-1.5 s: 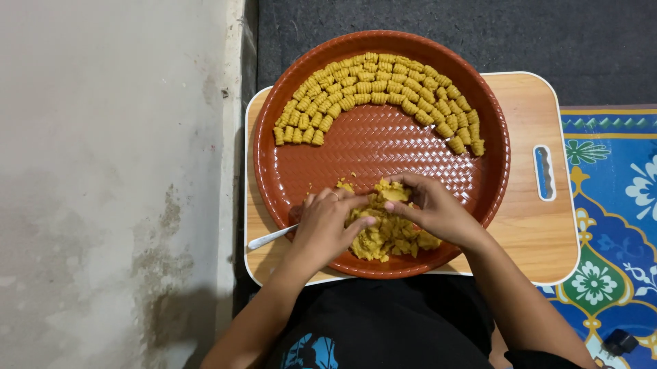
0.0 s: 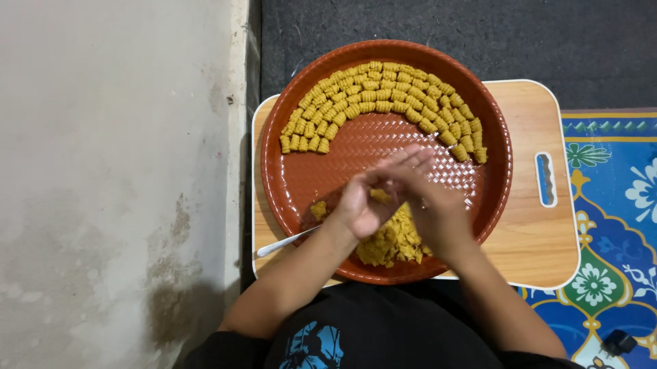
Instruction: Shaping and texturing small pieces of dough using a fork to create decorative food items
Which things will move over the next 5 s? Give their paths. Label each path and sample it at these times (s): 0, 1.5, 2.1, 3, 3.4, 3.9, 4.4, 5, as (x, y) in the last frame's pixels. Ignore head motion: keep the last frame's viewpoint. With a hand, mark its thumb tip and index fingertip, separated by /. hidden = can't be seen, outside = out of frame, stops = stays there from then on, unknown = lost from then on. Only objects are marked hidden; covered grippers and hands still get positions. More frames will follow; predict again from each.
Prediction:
metal fork: (303, 235) (303, 235) (303, 235) (330, 220) (338, 213) (356, 208) (356, 206) (358, 201)
small yellow dough piece: (380, 195) hidden hidden (396, 184) (381, 199) (375, 198) (375, 197) (379, 190)
left hand: (376, 167)/(416, 143) (392, 168)/(424, 174) (369, 225)/(407, 164) (328, 231)/(321, 224) (325, 225)/(327, 224) (340, 221)/(344, 224) (345, 218)/(347, 223) (348, 213)/(350, 218)
right hand: (390, 181)/(382, 177) (354, 242)/(347, 160) (372, 174)/(381, 133) (401, 178)/(389, 170) (377, 205)/(377, 187) (377, 197)/(376, 190) (376, 199)/(371, 190) (376, 194)/(374, 183)

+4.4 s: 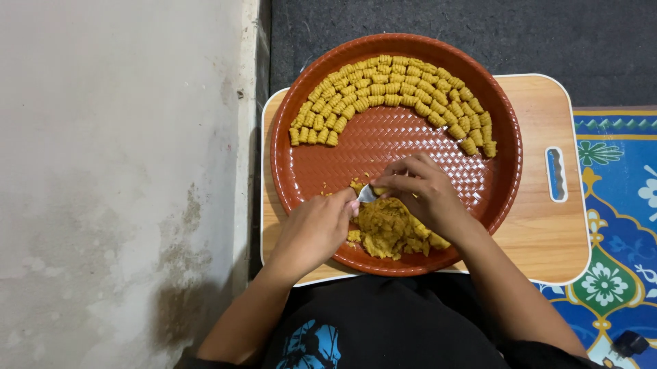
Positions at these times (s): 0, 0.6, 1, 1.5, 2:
metal fork: (361, 198) (363, 194) (362, 188) (366, 186) (367, 185)
small yellow dough piece: (380, 190) (384, 182) (382, 173) (389, 170) (391, 167)
left hand: (350, 209)/(352, 215) (353, 204)/(355, 210) (354, 199)/(357, 202) stops
right hand: (381, 192)/(377, 183) (381, 187)/(379, 176) (377, 193)/(379, 156) (370, 176)/(375, 158) (381, 163)/(377, 158)

